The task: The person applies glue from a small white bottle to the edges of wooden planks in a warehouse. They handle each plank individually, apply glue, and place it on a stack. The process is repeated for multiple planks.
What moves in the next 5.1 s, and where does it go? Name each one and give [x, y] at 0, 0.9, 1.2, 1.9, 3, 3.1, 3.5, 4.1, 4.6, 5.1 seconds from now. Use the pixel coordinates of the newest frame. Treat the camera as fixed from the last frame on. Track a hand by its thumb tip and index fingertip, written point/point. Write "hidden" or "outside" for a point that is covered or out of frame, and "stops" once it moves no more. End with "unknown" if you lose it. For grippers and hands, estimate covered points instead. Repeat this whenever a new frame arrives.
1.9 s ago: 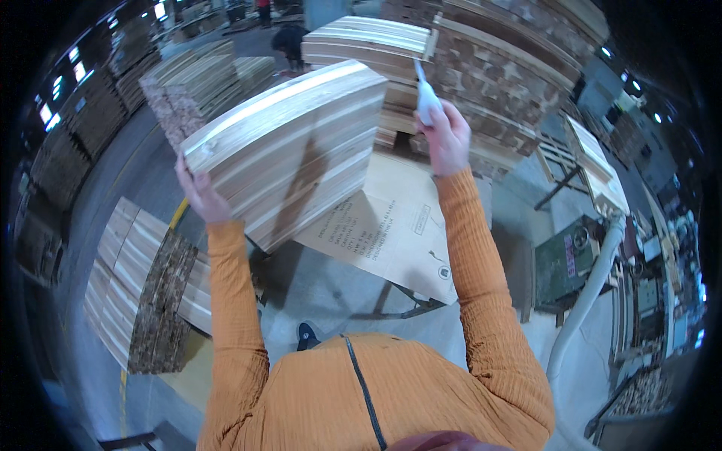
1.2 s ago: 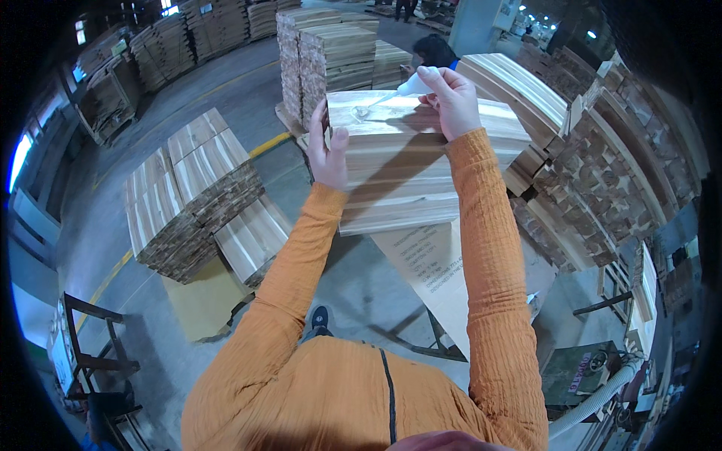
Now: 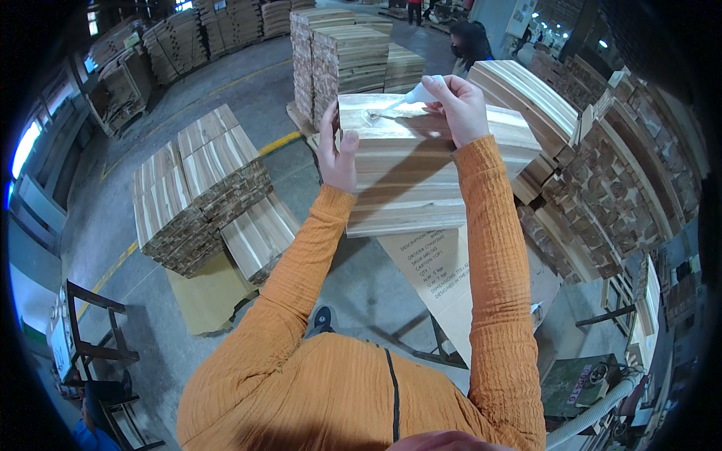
small white glue bottle with long nozzle: [422, 94] [424, 95] [423, 96] [423, 97] [486, 99] [513, 149] [522, 335] [511, 312] stops
left hand: [351, 130]/[340, 102] [354, 134]/[338, 103] [352, 134]/[340, 103] [353, 134]/[339, 104] [340, 130]/[332, 102] [339, 130]/[330, 103] [332, 126]/[329, 100] [327, 123]/[327, 101] [335, 131]/[328, 101] [341, 129]/[335, 102]
right hand: [426, 77]/[426, 88] [429, 79]/[427, 89] [428, 79]/[426, 89] [425, 82]/[424, 91] [500, 102]/[491, 101] [522, 157]/[515, 151] [518, 335]/[520, 333] [509, 315]/[515, 315] [519, 331]/[522, 331] [518, 340]/[521, 337]

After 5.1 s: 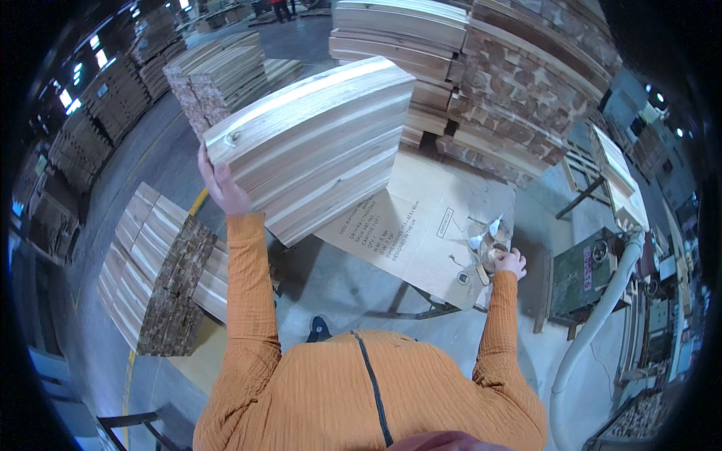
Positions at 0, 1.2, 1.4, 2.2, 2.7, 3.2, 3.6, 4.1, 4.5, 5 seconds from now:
left hand: [216, 162]/[206, 140] [229, 154]/[208, 137] stops
right hand: [499, 261]/[501, 256] [242, 124]/[246, 119] [243, 126]/[246, 119] [254, 143]/[247, 121] [252, 158]/[240, 133] [255, 153]/[242, 129] [252, 156]/[244, 126] [252, 149]/[248, 119] [274, 144]/[269, 121] [440, 222]/[441, 224]

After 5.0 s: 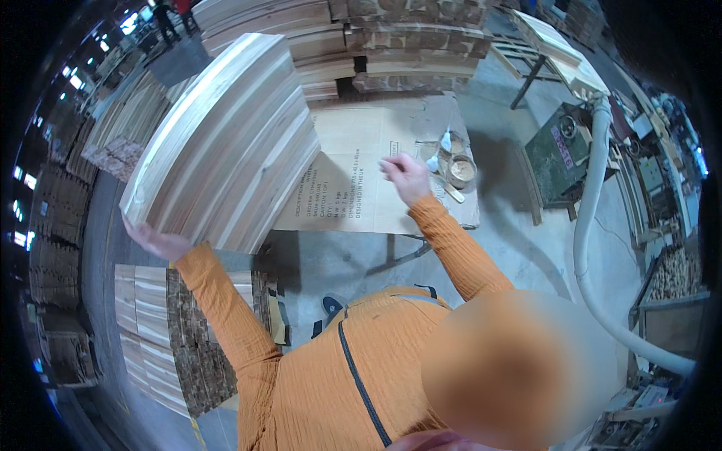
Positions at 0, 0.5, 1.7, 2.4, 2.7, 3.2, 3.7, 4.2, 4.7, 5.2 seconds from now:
small white glue bottle with long nozzle: [433, 162] [433, 162] [138, 113] [141, 139] [141, 140] [142, 138] [144, 135] [144, 137] stops
right hand: [382, 163]/[385, 165] [436, 172]/[445, 161] [141, 104]/[146, 106] [136, 131]/[147, 129] [135, 132]/[149, 130] [136, 130]/[150, 130] [136, 128]/[150, 128] [138, 128]/[150, 129] [137, 132]/[149, 132] [138, 133]/[148, 135]

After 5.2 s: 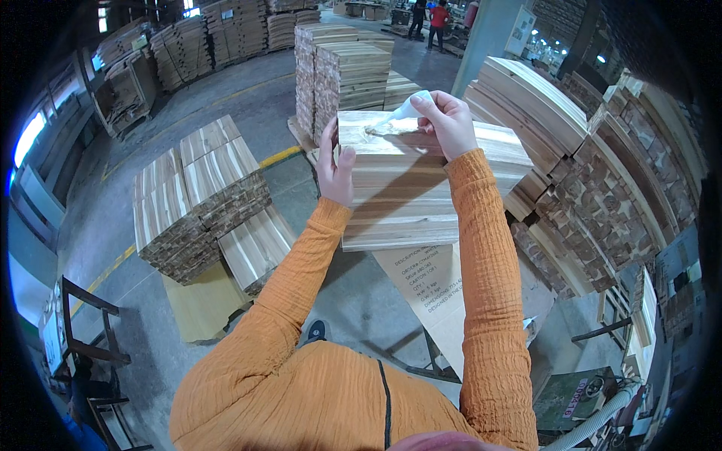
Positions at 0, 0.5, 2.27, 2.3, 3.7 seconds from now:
small white glue bottle with long nozzle: [412, 107] [414, 108] [449, 93] [457, 93] [496, 371]
left hand: [350, 147]/[336, 118] [351, 146]/[336, 118] [354, 144]/[339, 117] [353, 143]/[338, 116] [361, 177]/[339, 138]
right hand: [415, 97]/[412, 104] [417, 97]/[415, 105] [455, 88]/[451, 92] [465, 95]/[460, 95] [494, 383]/[505, 381]

